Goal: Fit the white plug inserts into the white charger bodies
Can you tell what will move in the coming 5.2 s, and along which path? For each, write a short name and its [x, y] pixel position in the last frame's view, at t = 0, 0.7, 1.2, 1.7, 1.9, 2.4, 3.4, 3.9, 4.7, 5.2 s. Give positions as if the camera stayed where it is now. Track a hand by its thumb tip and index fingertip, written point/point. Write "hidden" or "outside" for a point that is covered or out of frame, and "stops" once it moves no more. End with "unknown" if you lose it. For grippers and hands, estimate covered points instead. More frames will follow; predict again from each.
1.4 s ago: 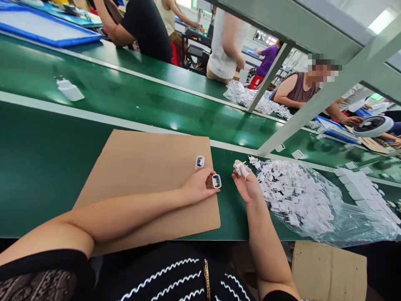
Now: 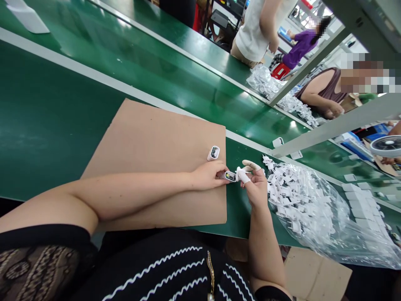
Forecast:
white charger body: [230, 176] [225, 174] [224, 173] [236, 184] [243, 185] [214, 110] [202, 102] stops
white charger body: [278, 142] [278, 142] [278, 142] [278, 142] [278, 142] [278, 142] [236, 177] [233, 176] stops
white plug insert: [240, 174] [228, 173] [227, 171] [239, 181] [244, 183] [214, 105] [202, 95] stops
white plug insert: hidden hidden hidden [264, 176] [264, 173] [264, 171] [257, 170] [249, 173] [245, 171] [245, 172]
left hand: [230, 182]/[228, 177] [231, 181]/[229, 177] [230, 181]/[230, 177] [232, 185]/[229, 181] [233, 181]/[232, 175] [218, 115]/[207, 98] [238, 188]/[232, 174] [236, 184]/[233, 174] [235, 179]/[234, 174] [236, 183]/[238, 170]
right hand: [239, 171]/[242, 164] [237, 175]/[233, 168] [239, 177]/[234, 173] [238, 176]/[239, 164] [255, 171]/[258, 160] [262, 169]/[263, 166] [259, 167]/[254, 169] [248, 171]/[249, 166] [247, 170]/[247, 165] [248, 170]/[248, 169]

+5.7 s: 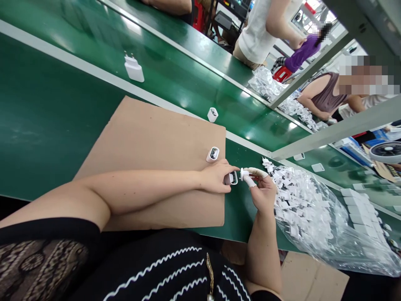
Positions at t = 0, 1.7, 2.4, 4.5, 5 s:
white charger body: [232, 178] [209, 178] [210, 178] [218, 180] [219, 179]
white charger body: [299, 156] [299, 156] [299, 156] [240, 126] [228, 127]
white plug insert: [243, 174] [214, 177] [215, 177] [219, 178] [221, 177]
left hand: [230, 188]/[240, 173] [214, 184]/[212, 182] [214, 184]/[212, 182] [240, 130]/[234, 122] unknown
right hand: [245, 176]/[248, 170] [228, 179]/[219, 179] [226, 180]/[220, 184] [214, 181]/[217, 172] [213, 181]/[219, 171]

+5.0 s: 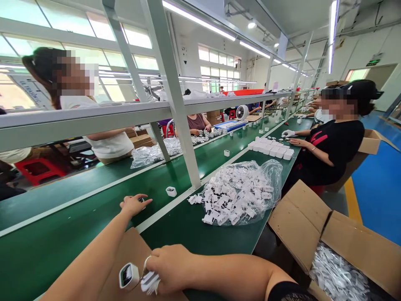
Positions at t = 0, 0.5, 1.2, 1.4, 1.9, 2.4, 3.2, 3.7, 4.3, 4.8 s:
white charger body: [149, 284] [138, 284] outside outside outside outside outside outside stops
white charger body: [130, 221] [113, 242] [100, 282] stops
white charger body: [171, 191] [171, 191] [171, 191] [171, 191] [171, 191] [171, 191] [171, 191] [24, 278] [148, 285] [154, 273]
white plug insert: [150, 279] [137, 278] outside outside outside outside outside outside stops
white plug insert: hidden hidden hidden hidden hidden hidden [198, 197] [186, 203] [180, 226] [177, 242]
right hand: [149, 294]/[148, 274] [159, 280]/[152, 272] [142, 279]/[145, 266] [140, 271]/[146, 262] [152, 267]/[140, 273] [157, 262]/[152, 278] [191, 205]/[192, 198] [170, 213]/[174, 203] [152, 244]/[155, 235] [149, 269]/[143, 264]

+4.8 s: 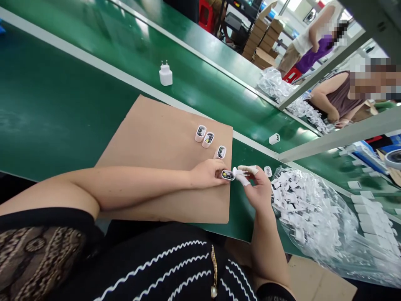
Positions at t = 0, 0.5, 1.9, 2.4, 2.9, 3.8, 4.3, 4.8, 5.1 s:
white charger body: [227, 175] [224, 173] [257, 212] [242, 115] [61, 17] stops
white charger body: [274, 139] [274, 139] [274, 139] [274, 139] [261, 126] [232, 179] [225, 176] [227, 179] [232, 185]
white plug insert: [236, 172] [226, 171] [251, 199] [241, 110] [51, 2] stops
white plug insert: hidden hidden hidden [279, 178] [273, 180] [254, 175] [227, 175] [230, 177] [233, 181]
left hand: [229, 182]/[228, 177] [230, 182]/[222, 180] [233, 180]/[233, 172] [222, 114]/[218, 109] [239, 124]/[233, 118] [228, 183]/[232, 173] [230, 182]/[227, 179] stops
right hand: [238, 176]/[238, 168] [235, 176]/[227, 175] [255, 169]/[262, 156] [259, 171]/[264, 163] [249, 173]/[255, 165] [247, 172]/[249, 166] [232, 175]/[229, 171] [236, 178]/[229, 175] [236, 176]/[238, 162]

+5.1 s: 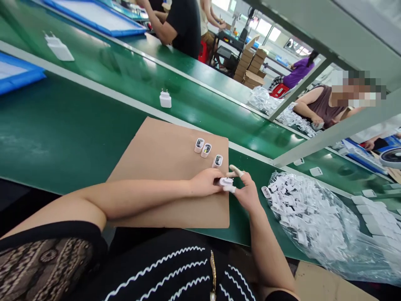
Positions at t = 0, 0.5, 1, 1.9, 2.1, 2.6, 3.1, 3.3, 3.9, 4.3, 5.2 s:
white charger body: [218, 161] [218, 161] [218, 161] [222, 177] [222, 178] [216, 175] [216, 174] [219, 175] [237, 141] [222, 127] [188, 98]
white charger body: [225, 182] [222, 122] [209, 116] [161, 98] stops
white charger body: hidden [253, 139] [253, 139] [253, 139] [253, 139] [253, 139] [253, 139] [253, 139] [253, 139] [253, 139] [240, 159]
white plug insert: [227, 181] [226, 119] [212, 113] [159, 86] stops
white plug insert: [266, 192] [266, 192] [262, 183] [243, 177] [234, 173] [215, 172] [216, 171] [220, 173] [241, 138] [224, 124] [184, 91]
white plug insert: hidden hidden hidden hidden hidden hidden hidden hidden hidden [262, 178] [271, 169]
left hand: [227, 190]/[225, 186] [217, 128]/[214, 122] [212, 121]/[208, 110] [226, 188]/[224, 176] [224, 186]/[224, 178] [224, 185]/[221, 183] [224, 184]/[219, 184] [224, 185]/[218, 183] [233, 147]/[229, 139] [221, 132]/[215, 118] [231, 159]/[240, 155]
right hand: [232, 180]/[233, 168] [267, 184]/[274, 183] [260, 183]/[259, 181] [242, 174]/[242, 167] [234, 177]/[235, 171] [227, 178]/[221, 173] [229, 178]/[224, 179] [230, 180]/[224, 179] [263, 178]/[270, 174] [251, 177]/[251, 167] [261, 168]/[257, 162]

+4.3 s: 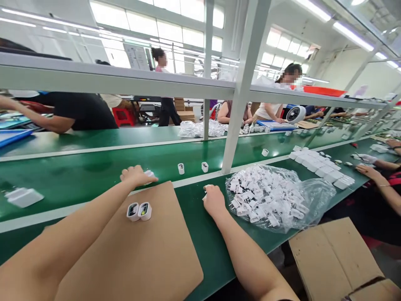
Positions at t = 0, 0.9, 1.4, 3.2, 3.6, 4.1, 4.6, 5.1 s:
white charger body: [149, 176] [8, 207] stops
white charger body: [181, 168] [172, 195] [157, 228] hidden [88, 186] stops
white charger body: [205, 167] [205, 167] [205, 167] [205, 167] [146, 179] [120, 176] [171, 223] [174, 223]
white plug insert: [149, 172] outside stops
white plug insert: [206, 196] [183, 192] [146, 227] hidden [85, 182] stops
white plug insert: hidden hidden hidden hidden [211, 193] [200, 189] [188, 205] [183, 231]
left hand: [158, 178]/[145, 170] [172, 198]/[180, 188] [174, 228]/[173, 222] unknown
right hand: [208, 197]/[203, 189] [197, 189]/[195, 185] [179, 216]/[168, 213] [236, 186]/[239, 182] [217, 194]/[211, 191] [201, 189]/[199, 184] [185, 194]/[183, 197] [183, 233]/[182, 217]

